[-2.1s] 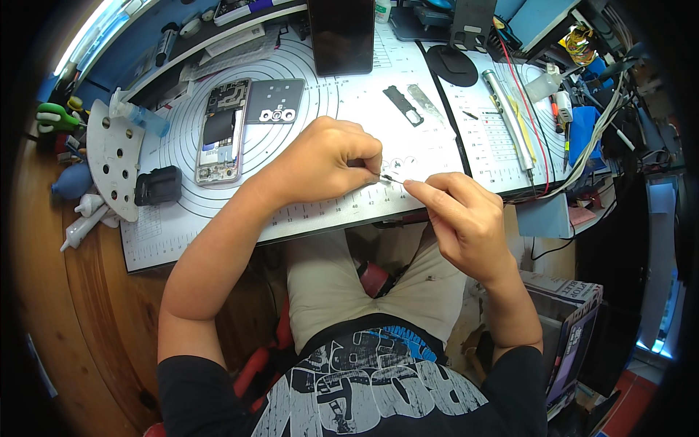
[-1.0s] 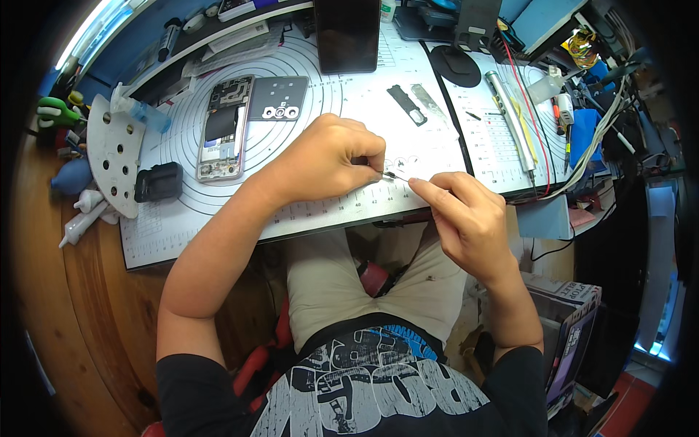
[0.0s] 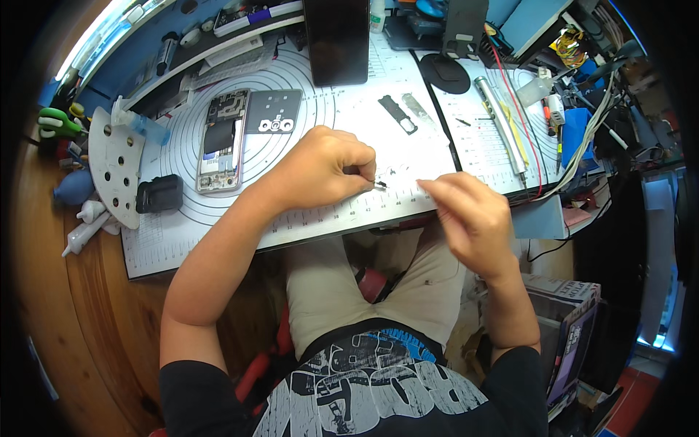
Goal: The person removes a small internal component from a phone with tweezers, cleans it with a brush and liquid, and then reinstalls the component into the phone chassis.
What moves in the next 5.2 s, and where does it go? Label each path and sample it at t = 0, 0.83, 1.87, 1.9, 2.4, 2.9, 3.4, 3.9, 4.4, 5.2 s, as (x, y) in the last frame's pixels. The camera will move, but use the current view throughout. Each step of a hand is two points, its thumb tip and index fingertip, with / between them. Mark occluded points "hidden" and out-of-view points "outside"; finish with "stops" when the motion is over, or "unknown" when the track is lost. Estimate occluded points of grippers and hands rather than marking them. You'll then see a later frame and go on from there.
small dark phone component: (380, 185) hidden hidden hidden (393, 190) stops
metal tweezers: (437, 172) (494, 147) stops
blue toothbrush: hidden hidden (271, 145) (351, 153) (429, 220) (416, 199) (410, 198) (411, 198) (416, 210) (406, 211)
left hand: (362, 184)/(363, 179) (381, 146)/(387, 135) (397, 170)/(399, 159) (391, 173)/(391, 166) (377, 193)/(374, 191) (377, 195)/(370, 194) stops
right hand: (448, 196)/(432, 176) (217, 133)/(193, 119) (247, 165)/(217, 101) (330, 170)/(319, 105) (427, 225)/(434, 181) (415, 233)/(406, 189) (415, 230)/(407, 187) (419, 222)/(410, 185) (409, 225)/(408, 188) (408, 223)/(405, 187)

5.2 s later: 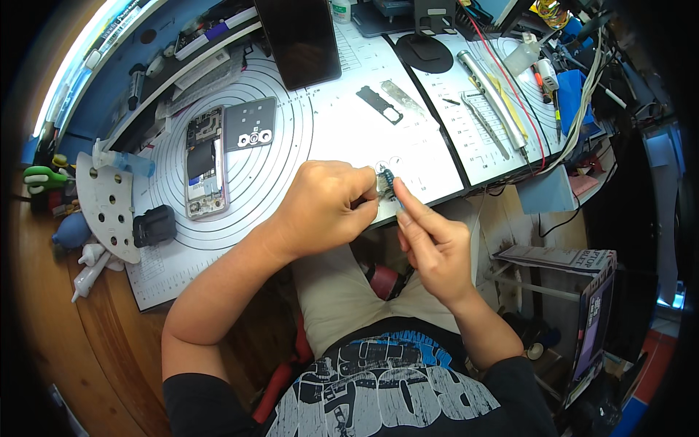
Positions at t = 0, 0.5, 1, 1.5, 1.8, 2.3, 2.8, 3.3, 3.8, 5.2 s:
small dark phone component: (381, 192) (383, 191) (384, 191) (386, 190) (381, 193) (381, 191) (391, 194) (401, 196) (400, 205) (364, 131)
blue toothbrush: (402, 208) (408, 210) (401, 214) (404, 199) (396, 209) (398, 205) (397, 206) (447, 194) (437, 211) (491, 107)
left hand: (370, 198)/(362, 199) (370, 197)/(362, 198) (369, 199)/(362, 198) (370, 198)/(362, 199) (371, 197)/(361, 199) (371, 197)/(361, 197) (369, 198)/(361, 199) (377, 199)/(369, 199) (375, 208)/(376, 204) (353, 142)/(346, 138)
right hand: (405, 220)/(397, 182) (404, 225)/(396, 186) (404, 224)/(396, 185) (410, 224)/(402, 184) (409, 227)/(396, 185) (407, 230)/(392, 189) (406, 233)/(392, 193) (439, 199)/(443, 160) (419, 202)/(405, 200) (488, 82)/(502, 74)

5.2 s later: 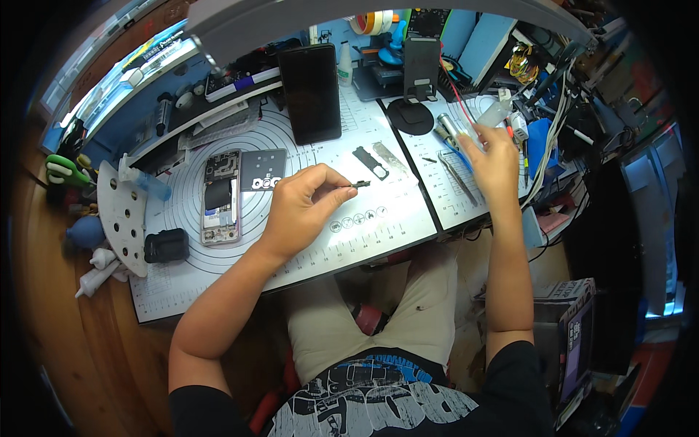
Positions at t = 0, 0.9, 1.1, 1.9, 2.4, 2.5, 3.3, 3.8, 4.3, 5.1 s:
small dark phone component: (360, 184) (369, 197) (369, 197) (370, 196) (369, 195) (369, 197) (370, 212) (370, 216) stops
blue toothbrush: (467, 162) hidden hidden (467, 176) (467, 176) (467, 176) (463, 157) (450, 170) (459, 169) (433, 205)
clear needle-tip squeeze bottle: (495, 113) (442, 159) (442, 157) (461, 120) (503, 118) stops
left hand: (351, 193)/(345, 189) (356, 203)/(352, 200) (356, 203)/(353, 200) (358, 204)/(355, 199) (357, 202)/(355, 198) (357, 203)/(354, 199) (359, 219)/(350, 218) (359, 224)/(350, 221) (361, 223)/(351, 222) (363, 229)/(353, 229)
right hand: (466, 139)/(479, 131) (447, 165)/(416, 156) (446, 164)/(417, 155) (448, 134)/(451, 103) (494, 111)/(509, 102) (493, 116)/(508, 108) (461, 154)/(469, 156) (447, 167)/(453, 162) (459, 156)/(463, 150) (434, 213)/(431, 189)

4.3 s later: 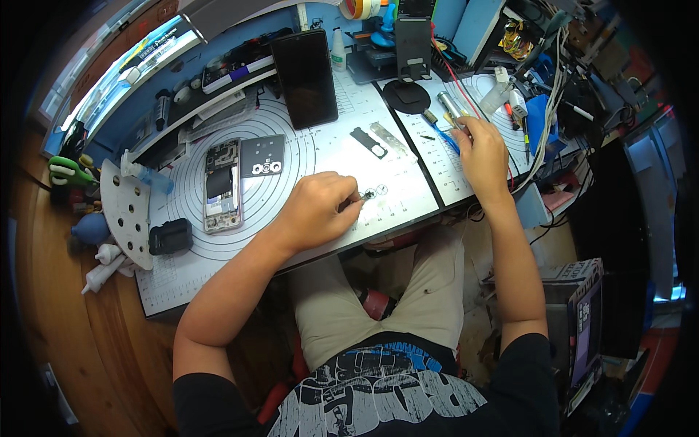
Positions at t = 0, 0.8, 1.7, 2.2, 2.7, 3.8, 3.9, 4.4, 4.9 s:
small dark phone component: (367, 196) (367, 201) (373, 213) (372, 212) hidden (370, 209) stops
blue toothbrush: (452, 144) (426, 177) (401, 218) (392, 219) (388, 226) (399, 210) (383, 227) (394, 216) (396, 222)
left hand: (358, 205)/(348, 204) (360, 210)/(350, 211) (363, 220)/(353, 221) (362, 221)/(353, 222) stops
right hand: (453, 134)/(457, 128) (430, 189)/(424, 165) (402, 252)/(392, 217) (404, 251)/(392, 215) (401, 258)/(388, 223) (399, 247)/(392, 212) (398, 252)/(390, 217) (401, 247)/(392, 213) (397, 250)/(389, 218)

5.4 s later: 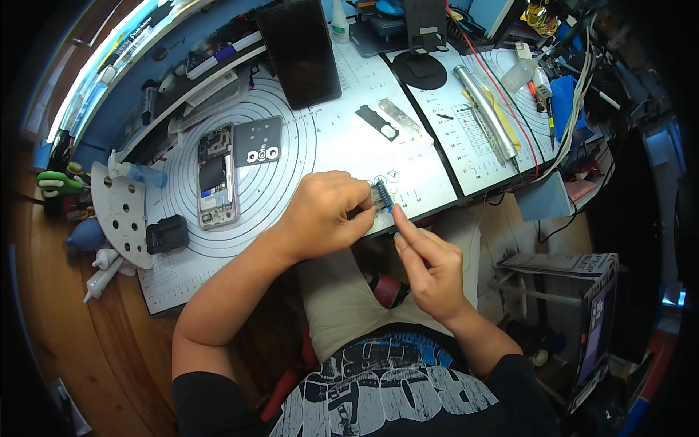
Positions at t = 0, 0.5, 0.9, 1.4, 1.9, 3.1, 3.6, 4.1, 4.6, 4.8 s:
small dark phone component: (378, 204) hidden hidden hidden (379, 198) (370, 176) stops
blue toothbrush: (394, 219) (393, 216) (400, 214) (397, 221) (436, 190) (479, 156) stops
clear needle-tip squeeze bottle: (518, 74) (518, 74) (518, 74) (518, 74) (518, 74) (484, 89) (452, 138) (454, 138) (460, 129) (488, 79)
left hand: (367, 208)/(358, 209) (365, 207)/(358, 210) (367, 206)/(358, 208) (367, 207)/(357, 209) (365, 206)/(355, 207) (358, 183)/(348, 181) stops
right hand: (401, 242)/(395, 206) (407, 243)/(398, 207) (410, 246)/(400, 212) (413, 241)/(405, 206) (439, 214)/(435, 181) (479, 99)/(476, 73) (454, 147)/(431, 140) (451, 149)/(433, 142) (455, 139)/(443, 121) (477, 83)/(490, 62)

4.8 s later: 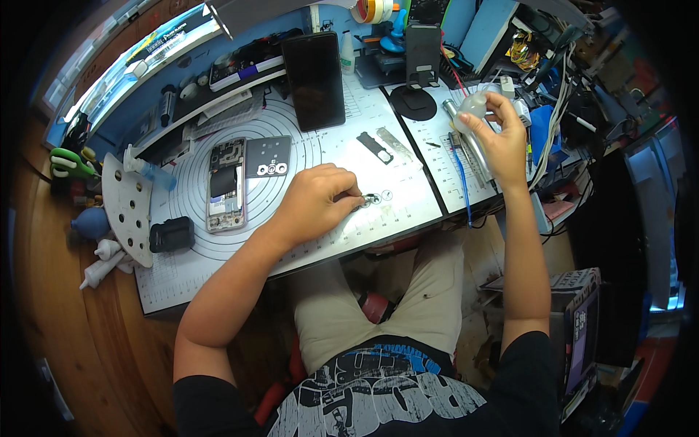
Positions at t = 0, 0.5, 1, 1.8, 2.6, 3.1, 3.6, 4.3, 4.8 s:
small dark phone component: (370, 197) (373, 198) (373, 205) (373, 213) stops
blue toothbrush: (463, 180) (463, 180) (462, 160) (393, 218) (393, 223) (398, 219) (395, 227) (394, 227) (389, 227)
clear needle-tip squeeze bottle: (472, 113) (509, 111) (509, 127) stops
left hand: (356, 202)/(351, 198) (360, 206)/(353, 202) (362, 213)/(352, 211) (364, 219)/(354, 219) stops
right hand: (463, 116)/(476, 97) (502, 106)/(522, 101) (462, 166)/(465, 166) (397, 251)/(388, 216) (403, 245)/(395, 211) (400, 247)/(391, 214) stops

